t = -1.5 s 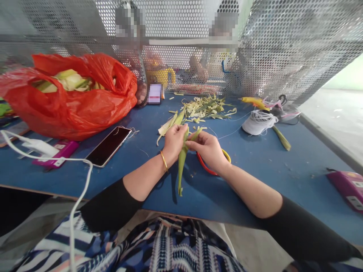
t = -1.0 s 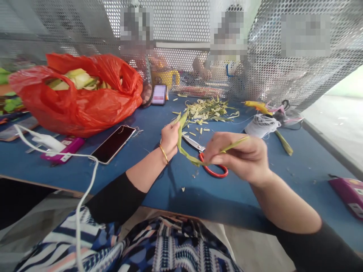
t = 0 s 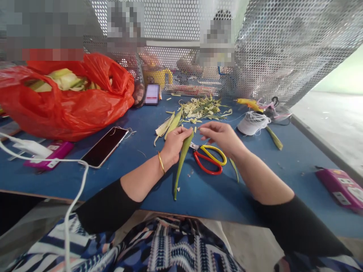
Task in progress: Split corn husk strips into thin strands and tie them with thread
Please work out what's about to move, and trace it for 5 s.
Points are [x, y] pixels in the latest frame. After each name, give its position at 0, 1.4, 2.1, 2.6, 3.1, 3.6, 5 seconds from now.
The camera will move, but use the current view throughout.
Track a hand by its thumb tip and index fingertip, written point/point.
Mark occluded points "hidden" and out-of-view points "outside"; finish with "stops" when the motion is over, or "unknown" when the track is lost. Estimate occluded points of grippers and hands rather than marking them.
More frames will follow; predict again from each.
green corn husk piece: [182, 159] [186, 162] [188, 160] [190, 162] [188, 159] [183, 160] [183, 160]
right hand: [198, 128]/[201, 131] [194, 134]/[196, 138] [193, 132]/[197, 134] [198, 133]/[199, 136] [192, 134]/[198, 136] [195, 133]/[198, 136] [190, 136]/[192, 126]

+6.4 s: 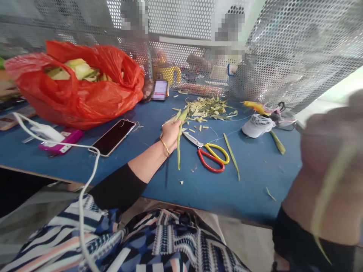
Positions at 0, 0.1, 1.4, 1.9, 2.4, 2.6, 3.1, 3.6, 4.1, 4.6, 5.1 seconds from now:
green corn husk piece: [179, 139] [179, 141] [200, 163] [201, 163] [200, 163] [202, 161] [190, 161] [184, 162] [185, 160] [194, 156] [204, 150]
left hand: [182, 120]/[183, 124] [183, 121]/[185, 125] [203, 133]/[205, 137] [203, 137]/[206, 139] [203, 133]/[204, 137] [206, 133]/[204, 137] [201, 132]/[200, 137] [198, 131]/[199, 135] [196, 131]/[196, 134] [198, 130]/[197, 134] [208, 133]/[204, 137]

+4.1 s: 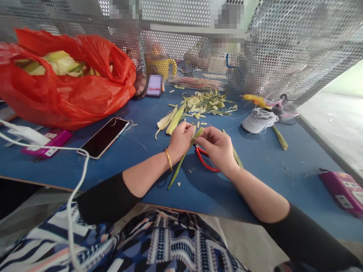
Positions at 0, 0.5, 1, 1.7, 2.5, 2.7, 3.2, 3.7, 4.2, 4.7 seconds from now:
green corn husk piece: [182, 160] [192, 155] [202, 149] [198, 140] [198, 139] [196, 138] [192, 142] [194, 142] [192, 139] [200, 144]
left hand: [193, 128]/[194, 132] [195, 127]/[195, 132] [206, 130]/[202, 135] [200, 129]/[197, 133] [199, 128]/[197, 133] [196, 128]/[195, 131] unknown
right hand: [190, 139]/[198, 140] [190, 139]/[197, 141] [205, 130]/[208, 134] [195, 135]/[203, 136] [202, 129]/[208, 135] [202, 131]/[209, 137] [200, 133]/[205, 138] [202, 127]/[208, 135] [205, 142]/[204, 144] [215, 120]/[220, 130]

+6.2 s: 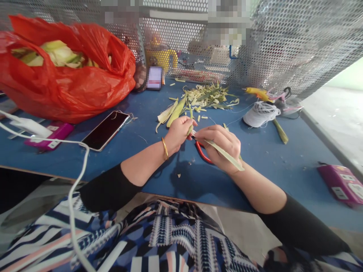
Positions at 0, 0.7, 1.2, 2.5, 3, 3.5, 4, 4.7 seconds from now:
green corn husk piece: [193, 131] [204, 134] [200, 124] [203, 122] [205, 124] [199, 117] [204, 112] [198, 142]
left hand: [192, 121]/[196, 126] [202, 122]/[200, 123] [188, 110]/[187, 114] [201, 119]/[199, 123] [201, 119]/[197, 125] [185, 108]/[185, 113] [185, 108]/[187, 115] [206, 133]/[214, 140]
right hand: [199, 139]/[193, 141] [207, 118]/[212, 129] [200, 132]/[214, 140] [201, 127]/[204, 138] [212, 120]/[215, 126] [235, 107]/[234, 101] [228, 112]/[227, 118] [220, 126]/[223, 131]

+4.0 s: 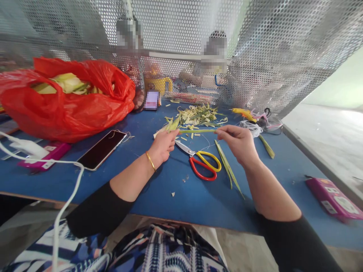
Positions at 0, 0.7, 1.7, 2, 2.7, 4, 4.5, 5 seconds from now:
green corn husk piece: [194, 131] [190, 159] [204, 142] [204, 141] [187, 161] [182, 163] [183, 156] [185, 154]
thin green corn husk strip: [231, 171] [231, 171] [231, 171] [231, 171] hidden [237, 158] [214, 144] [197, 156]
left hand: [177, 128]/[179, 134] [197, 150]/[205, 157] [200, 147]/[203, 158] [197, 149]/[202, 157] [198, 148]/[202, 154] [190, 141]/[193, 145] [189, 134]/[190, 140] [187, 131]/[192, 136]
right hand: [214, 132]/[214, 137] [208, 144]/[211, 149] [199, 138]/[202, 145] [206, 132]/[210, 139] [198, 140]/[204, 146] [236, 146]/[231, 141] [209, 141]/[208, 138] [190, 147]/[193, 155]

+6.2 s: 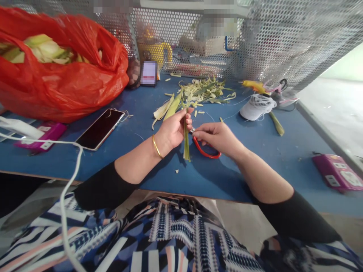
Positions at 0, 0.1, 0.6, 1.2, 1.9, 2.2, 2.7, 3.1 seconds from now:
green corn husk piece: [186, 136] [185, 135] [183, 133] [182, 131] [193, 123] [193, 111] [189, 114] [188, 113]
left hand: [187, 108]/[191, 105] [187, 110]/[192, 105] [181, 109]/[186, 102] [182, 107]/[185, 102] [195, 108]/[202, 112] [202, 120]/[208, 126] [196, 115]/[197, 121] [197, 115]/[196, 122]
right hand: [193, 133]/[197, 137] [206, 123]/[209, 127] [181, 165]/[193, 146] [183, 162]/[190, 148] [181, 136]/[187, 144] [187, 135]/[191, 140] [190, 140]/[193, 140] [190, 138]/[192, 141]

